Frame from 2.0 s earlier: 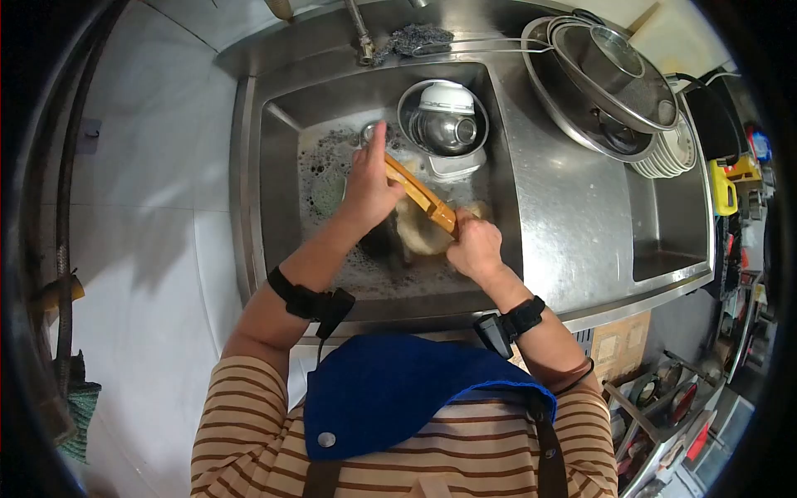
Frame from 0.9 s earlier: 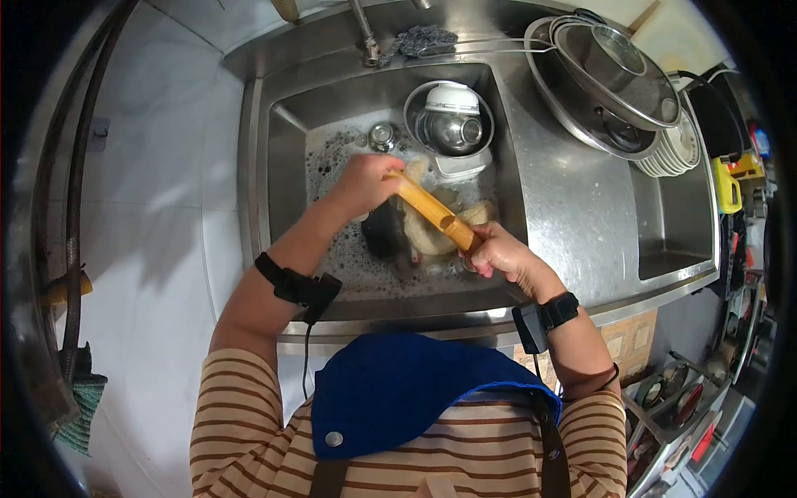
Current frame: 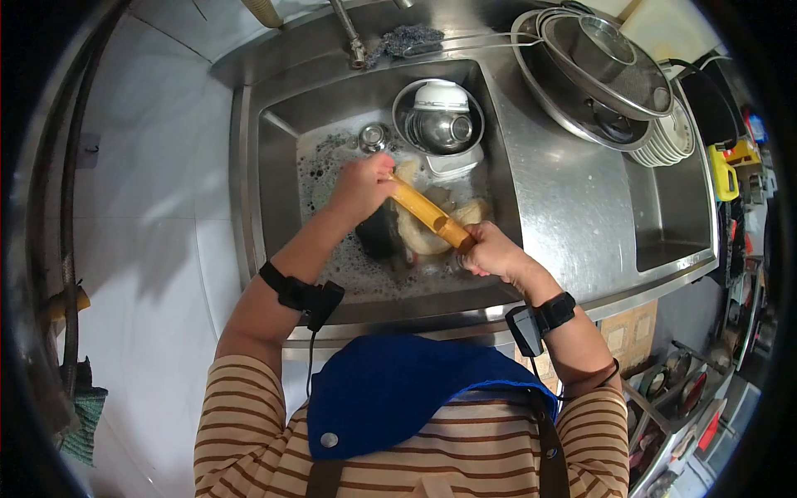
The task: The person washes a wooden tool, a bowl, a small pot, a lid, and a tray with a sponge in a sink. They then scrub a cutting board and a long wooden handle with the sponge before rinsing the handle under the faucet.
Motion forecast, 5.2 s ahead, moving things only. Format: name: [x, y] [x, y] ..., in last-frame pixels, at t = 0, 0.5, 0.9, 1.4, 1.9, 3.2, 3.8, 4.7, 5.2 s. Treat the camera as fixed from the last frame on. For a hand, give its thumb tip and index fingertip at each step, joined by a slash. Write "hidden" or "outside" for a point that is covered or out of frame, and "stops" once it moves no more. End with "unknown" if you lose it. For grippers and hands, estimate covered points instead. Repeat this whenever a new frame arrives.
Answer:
wooden tool: [428, 213] [428, 208] [429, 207] [433, 207] [425, 203] [386, 204] [371, 201] [391, 195] [401, 228]
loofah sponge: [416, 233] [416, 233] [416, 233] [416, 233] [416, 233] [421, 221] [410, 194] [416, 213] [457, 214]
left hand: [396, 186]/[392, 165] [389, 190]/[390, 160] [403, 193]/[395, 158] [413, 201]/[399, 150] [398, 186]/[384, 139] [383, 208]/[387, 211] [375, 209]/[374, 209] [403, 228]/[404, 213] [408, 263]/[401, 253]
right hand: [471, 264]/[456, 255] [476, 246]/[471, 233] [475, 247]/[471, 233] [472, 246]/[470, 231] [469, 244]/[467, 230] [412, 200]/[424, 185] [413, 205]/[415, 195] [416, 227]/[409, 197] [418, 201]/[426, 190]

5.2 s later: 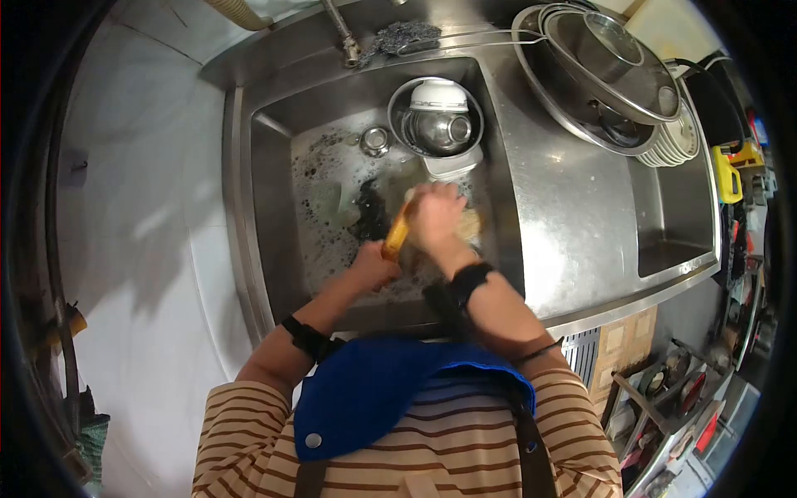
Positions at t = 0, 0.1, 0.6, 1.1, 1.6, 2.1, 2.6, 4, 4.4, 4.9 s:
wooden tool: [397, 234] [407, 234] [397, 234] [402, 214] [395, 209] [406, 218] [413, 209] [419, 221] [422, 224] [422, 232]
loofah sponge: [455, 219] [433, 209] [435, 209] [448, 211] [446, 203] [451, 200] [457, 216] [464, 217] stops
left hand: [404, 271]/[397, 260] [408, 279]/[402, 266] [408, 262]/[406, 251] [404, 252]/[398, 238] [407, 248]/[399, 235] [410, 252]/[409, 227] [415, 248]/[407, 228] [408, 186]/[411, 184] [413, 188]/[419, 181] [422, 187]/[426, 182]
right hand: [415, 206]/[422, 194] [427, 192]/[432, 185] [412, 209]/[408, 191] [416, 214]/[414, 196] [454, 182]/[455, 173] [458, 166]/[457, 161] [406, 214]/[412, 196] [418, 218]/[429, 207] [423, 216]/[429, 202] [424, 217]/[420, 208]

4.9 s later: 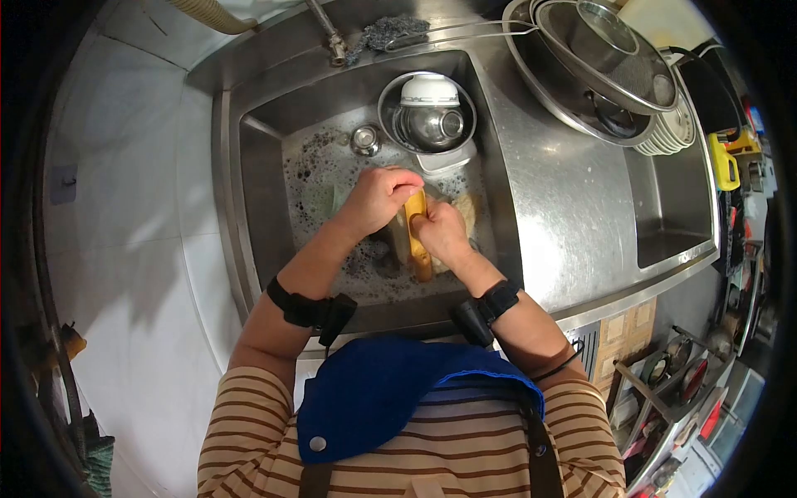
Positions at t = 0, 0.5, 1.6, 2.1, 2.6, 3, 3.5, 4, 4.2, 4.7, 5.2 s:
wooden tool: [417, 232] [419, 227] [410, 219] [380, 227] [393, 201] [405, 212] [382, 220] [400, 234] [401, 221] [397, 211] [386, 224]
loofah sponge: [462, 214] [465, 216] [458, 217] [441, 227] [449, 214] [453, 213] [439, 215] [431, 216] [437, 210] [432, 210] [419, 208]
left hand: [415, 187]/[419, 181] [411, 194]/[423, 173] [395, 200]/[402, 200] [385, 242]/[381, 233] [389, 233]/[393, 225] [393, 256]/[396, 243] [386, 256]/[385, 248] [396, 265]/[394, 245] [392, 268]/[390, 248] [398, 241]/[393, 234] [378, 250]/[375, 235]
right hand: [418, 216]/[414, 207] [419, 216]/[426, 203] [412, 206]/[420, 197] [419, 197]/[429, 187] [407, 221]/[399, 207] [407, 220]/[400, 210] [439, 172]/[436, 164] [413, 180]/[414, 174] [441, 164]/[443, 161] [427, 185]/[434, 175] [433, 176]/[421, 173]

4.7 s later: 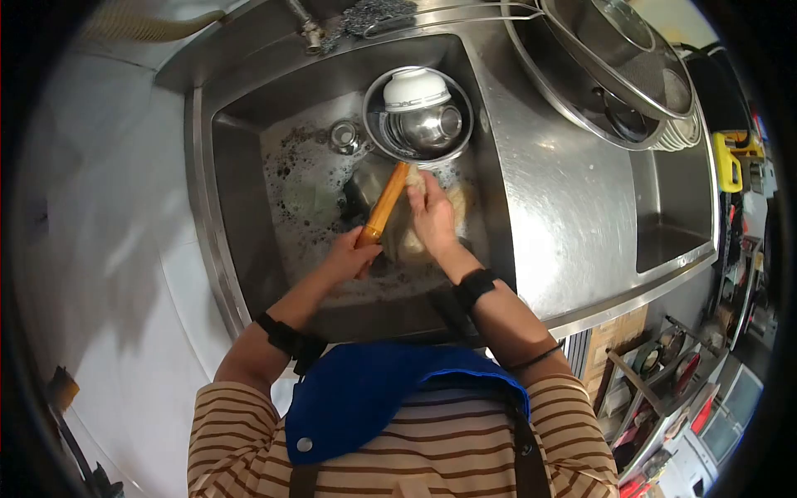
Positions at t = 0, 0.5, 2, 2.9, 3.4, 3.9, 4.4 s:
wooden tool: [384, 209] [373, 226] [409, 200] [647, 205] stops
loofah sponge: [421, 214] [406, 213] [435, 232] [454, 196] [450, 205] [449, 218] [460, 226]
large steel bowl: [417, 117] [417, 117] [417, 117] [417, 117] [403, 116] [333, 185] [407, 224]
white ceramic bowl: [415, 90] [415, 90] [415, 90] [415, 90] [397, 88] [352, 138] [319, 181]
small steel bowl: [403, 129] [403, 129] [403, 129] [403, 129] [392, 127] [363, 142] [336, 158]
small steel bowl: [435, 127] [435, 127] [435, 127] [435, 127] [422, 124] [395, 130] [359, 139]
left hand: [384, 248]/[379, 240] [363, 257]/[360, 240] [391, 251]/[394, 214] [324, 213]/[318, 192] [407, 166]/[401, 164] [299, 187]/[313, 188] [397, 245]/[401, 240]
right hand: [415, 187]/[423, 175] [422, 178]/[408, 173] [422, 259]/[419, 252] [461, 175]/[465, 149] [454, 204]/[457, 175] [451, 225]/[451, 194] [469, 220]/[469, 192]

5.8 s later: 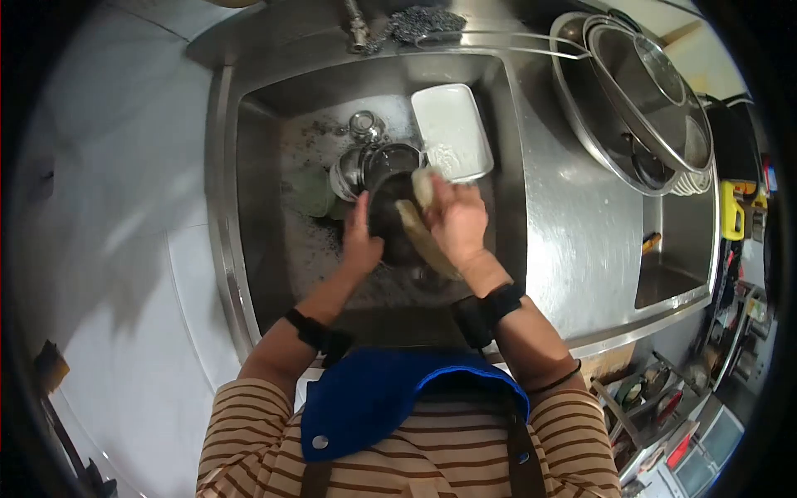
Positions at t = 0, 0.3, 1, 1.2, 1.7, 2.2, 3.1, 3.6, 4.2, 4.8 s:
loofah sponge: [425, 224] [426, 219] [406, 235] [418, 242] [463, 239] [490, 236] [419, 234] [421, 228] [456, 234] [413, 218]
large steel bowl: [401, 220] [417, 223] [407, 224] [412, 211] [406, 221] [393, 212] [389, 191] [396, 199] [412, 216] [402, 211]
left hand: [375, 236]/[366, 193] [413, 223]/[389, 190] [400, 217]/[390, 195] [380, 190]/[365, 180] [382, 267]/[386, 253] [394, 254]/[400, 241] [383, 223]/[386, 216] [383, 238]/[390, 218] [379, 216]/[370, 196] [376, 227]/[372, 205]
right hand: [436, 213]/[438, 180] [432, 243]/[434, 211] [399, 212]/[393, 209] [392, 234]/[384, 228] [467, 242]/[468, 206] [494, 249]/[512, 208] [413, 243]/[402, 221] [408, 235]/[394, 216] [429, 219]/[432, 197] [408, 231]/[408, 201]

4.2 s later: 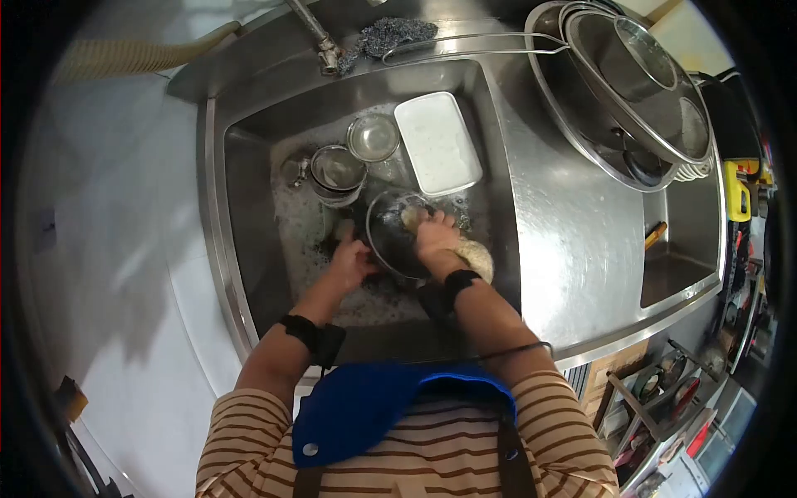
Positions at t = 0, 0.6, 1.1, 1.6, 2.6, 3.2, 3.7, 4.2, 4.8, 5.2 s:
loofah sponge: [451, 247] [402, 237] [437, 272] [434, 231] [434, 268] [439, 257] [455, 252] [416, 254] [413, 249] [398, 256]
large steel bowl: [403, 233] [393, 229] [383, 236] [380, 224] [360, 225] [567, 262] [624, 247] stops
small steel bowl: [336, 169] [336, 169] [336, 169] [336, 169] [336, 169] [336, 169] [336, 169] [327, 193] [402, 243] [384, 230]
left hand: [369, 237]/[360, 216] [366, 249]/[362, 226] [356, 265]/[336, 222] [353, 237]/[359, 229] [307, 218]/[336, 211] [552, 349]/[560, 331] [386, 212]/[382, 189] [321, 199]/[325, 201] [412, 261]/[404, 216] [387, 253]/[375, 225]
right hand: [422, 234]/[424, 211] [398, 250]/[395, 221] [443, 239]/[437, 222] [421, 241]/[419, 209] [432, 266]/[426, 238] [437, 281]/[438, 258] [471, 244]/[480, 212] [412, 252]/[410, 241] [411, 254]/[419, 243] [395, 252]/[394, 242]

